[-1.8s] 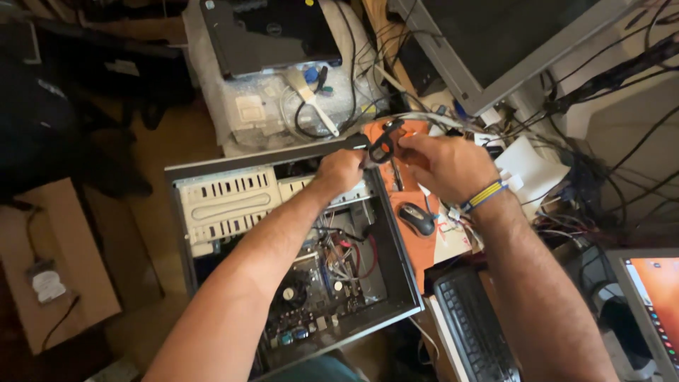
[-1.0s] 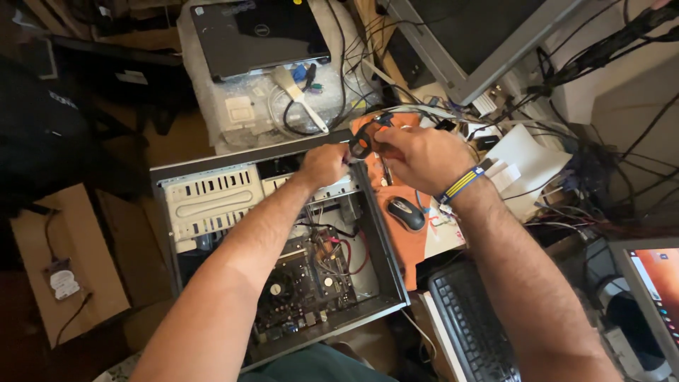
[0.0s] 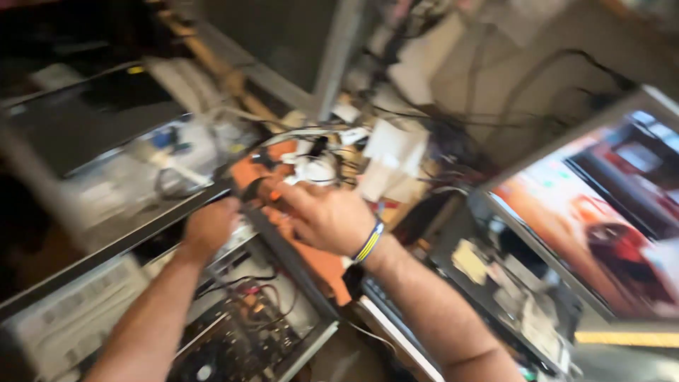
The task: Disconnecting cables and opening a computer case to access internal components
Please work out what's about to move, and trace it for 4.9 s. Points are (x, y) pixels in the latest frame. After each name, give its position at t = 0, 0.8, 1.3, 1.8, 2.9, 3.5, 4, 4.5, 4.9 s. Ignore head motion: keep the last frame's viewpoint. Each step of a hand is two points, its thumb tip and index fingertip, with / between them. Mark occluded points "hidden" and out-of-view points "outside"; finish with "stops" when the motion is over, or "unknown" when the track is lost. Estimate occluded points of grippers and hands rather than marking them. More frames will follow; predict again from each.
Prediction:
orange and black cordless screwdriver: (265, 192) (363, 296) (385, 335) (488, 381) (513, 378) (509, 378) (511, 377) (390, 350) outside
left hand: (237, 217)/(233, 213) (234, 218)/(230, 219) (274, 214)/(277, 213) (452, 246)/(454, 248) (462, 239)/(471, 240) (463, 242)/(482, 229) (472, 225)/(473, 209) (375, 364)/(375, 338) outside
right hand: (290, 227)/(270, 183) (388, 343)/(398, 302) outside/(428, 347) outside outside outside outside (442, 381)/(419, 332) (266, 285)/(279, 260)

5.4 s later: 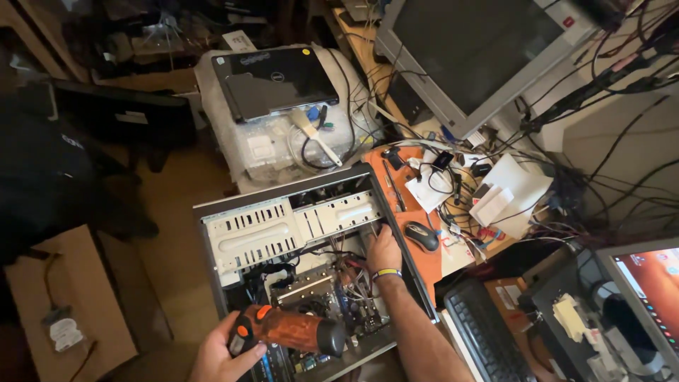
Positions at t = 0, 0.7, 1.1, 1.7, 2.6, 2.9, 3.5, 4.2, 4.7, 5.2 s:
orange and black cordless screwdriver: (278, 328) (278, 323) (278, 324) (280, 323) (291, 326) (304, 335) (377, 369) (434, 247) (416, 231) (419, 228)
black computer tower case: (313, 271) (313, 271) (313, 271) (313, 271) (313, 271) (313, 271) (313, 271) (318, 278) (317, 274) (294, 278)
left hand: (263, 344)/(263, 325) (261, 340)/(260, 316) (264, 340)/(263, 315) (265, 340)/(265, 321) (273, 347)/(266, 328) (281, 358)/(276, 332) (300, 373)/(288, 324) (222, 302)/(248, 304) (222, 295)/(249, 295) (189, 312)/(193, 291)
right hand: (371, 236)/(383, 226) (371, 235)/(382, 226) (371, 234)/(383, 225) (371, 233)/(381, 224) (363, 257)/(380, 231) (375, 296)/(372, 278) outside/(384, 360) (435, 267)/(429, 254) (414, 248)/(409, 238) (414, 247)/(403, 217)

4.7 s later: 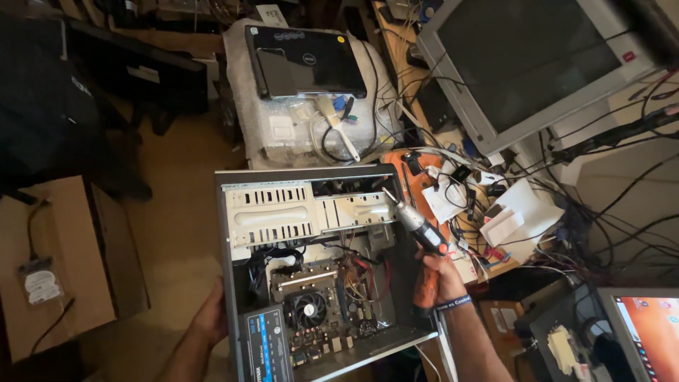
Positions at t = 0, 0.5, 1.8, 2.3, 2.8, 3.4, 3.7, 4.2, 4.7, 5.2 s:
orange and black cordless screwdriver: (431, 244) (439, 242) hidden (549, 355) outside outside outside outside outside outside
black computer tower case: (320, 271) (301, 272) (349, 233) (413, 253) (393, 260) stops
left hand: (219, 276)/(246, 280) (191, 291)/(196, 269) (443, 306)/(390, 232) (468, 322)/(413, 245) outside outside outside outside outside outside
right hand: (427, 262)/(422, 250) (432, 260)/(423, 228) (391, 262)/(393, 258) outside/(534, 367) outside outside outside outside outside outside

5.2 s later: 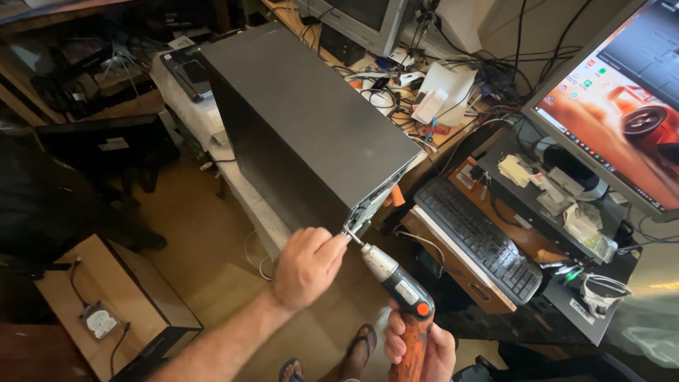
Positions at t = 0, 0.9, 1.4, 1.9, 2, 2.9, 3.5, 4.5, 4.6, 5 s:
orange and black cordless screwdriver: (411, 297) (413, 296) (418, 303) (378, 318) (374, 313) (367, 310) stops
left hand: (347, 241)/(347, 240) (324, 240)/(341, 237) (330, 238)/(346, 235) (319, 285)/(323, 284) (326, 274)/(332, 272) (335, 266)/(334, 261) (334, 265)/(334, 261) (331, 260)/(333, 260) stops
right hand: (433, 325)/(392, 303) (435, 324)/(393, 301) (442, 331)/(399, 309) (394, 336)/(365, 322) (389, 331)/(361, 317) (381, 328)/(353, 314) stops

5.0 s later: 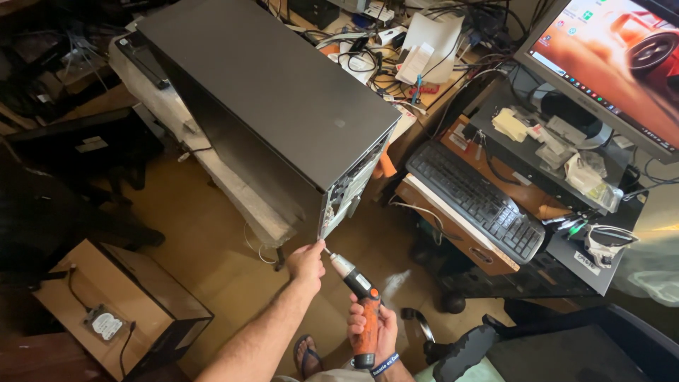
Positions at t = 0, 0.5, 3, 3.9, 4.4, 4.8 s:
left hand: (324, 240)/(321, 246) (322, 238)/(322, 248) (458, 199)/(459, 203) (506, 100)/(507, 108) (499, 87)/(507, 88) (403, 301)/(415, 297)

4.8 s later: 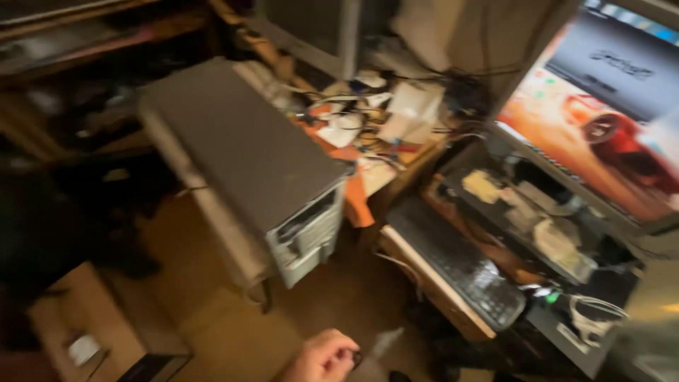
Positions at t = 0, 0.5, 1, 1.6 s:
black computer tower case: (249, 164) (249, 164) (230, 152) (232, 146)
black case side panel: hidden (201, 221) (174, 189) (166, 180)
left hand: (344, 354)/(355, 350) (197, 216)/(188, 185) (202, 193)/(203, 172) (193, 196)/(198, 175)

